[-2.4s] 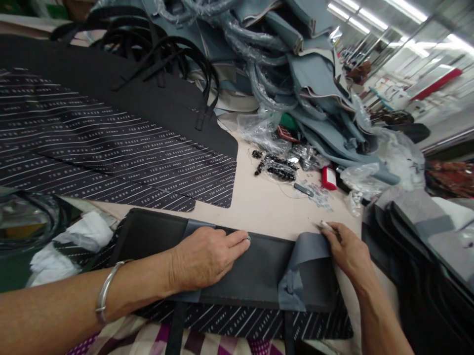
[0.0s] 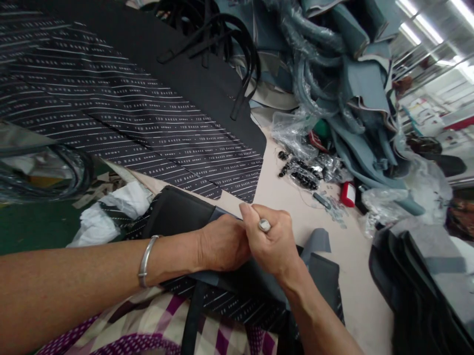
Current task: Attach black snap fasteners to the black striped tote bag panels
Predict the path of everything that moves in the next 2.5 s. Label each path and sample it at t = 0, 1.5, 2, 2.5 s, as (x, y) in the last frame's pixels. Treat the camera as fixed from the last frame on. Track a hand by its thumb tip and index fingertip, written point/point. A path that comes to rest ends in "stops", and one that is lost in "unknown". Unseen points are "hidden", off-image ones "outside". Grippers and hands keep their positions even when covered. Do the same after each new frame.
white hand tool with metal tip: (263, 227) (296, 216) stops
black striped tote bag panel: (241, 276) (364, 305) hidden outside
right hand: (241, 209)/(263, 236) outside outside unknown

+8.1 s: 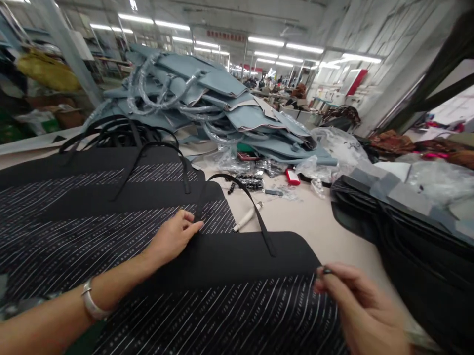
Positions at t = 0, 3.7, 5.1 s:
white hand tool with metal tip: (247, 217) (242, 219) (270, 189)
black striped tote bag panel: (207, 291) (247, 261) hidden
left hand: (200, 221)/(191, 220) (224, 262)/(219, 269) unknown
right hand: (320, 275)/(320, 267) (246, 223)/(242, 222) (265, 195)/(266, 192)

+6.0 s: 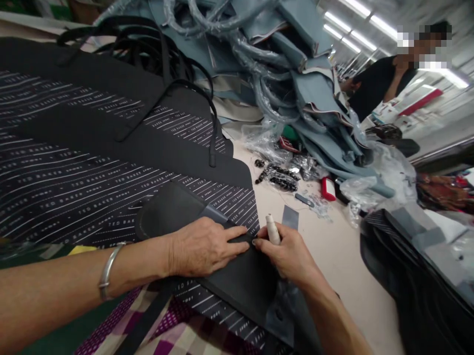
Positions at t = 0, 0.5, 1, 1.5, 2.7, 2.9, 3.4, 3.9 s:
white hand tool with metal tip: (274, 234) (268, 233) (265, 235) (298, 255) (280, 230) (257, 205) (257, 224) (282, 224)
black striped tote bag panel: (226, 271) (225, 270) (227, 273) (229, 276) (235, 277) (233, 276) (230, 281) (225, 281)
left hand: (232, 255)/(246, 247) (232, 256)/(247, 248) (231, 258)/(251, 246) (231, 258)/(249, 250) (233, 258)/(244, 249) (232, 256)/(242, 250) (234, 257)/(238, 256) (235, 256)/(237, 253)
right hand: (257, 242)/(258, 241) (255, 240)/(256, 241) (256, 241)/(255, 244) (334, 231)/(320, 246) (265, 212)/(257, 232) (237, 194)/(238, 214) (238, 209)/(238, 230) (249, 209)/(246, 227)

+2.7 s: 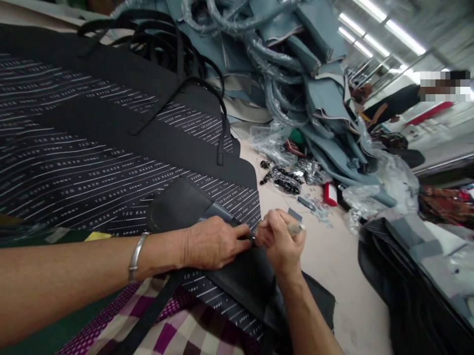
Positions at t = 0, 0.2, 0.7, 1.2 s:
white hand tool with metal tip: (285, 231) (264, 205) (263, 223) (289, 225)
black striped tote bag panel: (237, 271) (235, 271) (232, 275) (228, 275)
right hand: (271, 212)/(262, 231) (246, 193)/(245, 212) (245, 208)/(243, 227) (256, 208)/(252, 225)

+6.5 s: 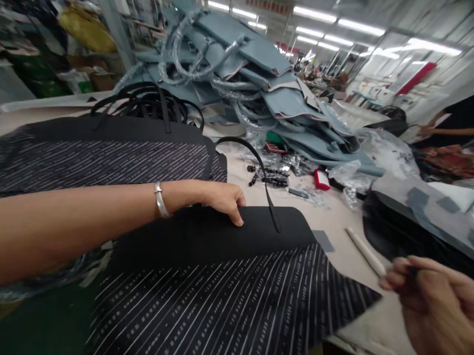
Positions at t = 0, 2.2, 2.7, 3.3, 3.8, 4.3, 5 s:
black striped tote bag panel: (222, 276) hidden (253, 258) (239, 269) (239, 250) (239, 247) (235, 273)
right hand: (392, 267)/(385, 260) (265, 254)/(273, 253) (319, 270)/(302, 257) (317, 332)/(283, 292) (326, 213)/(321, 205) (318, 204)/(311, 200) (261, 230)/(252, 225)

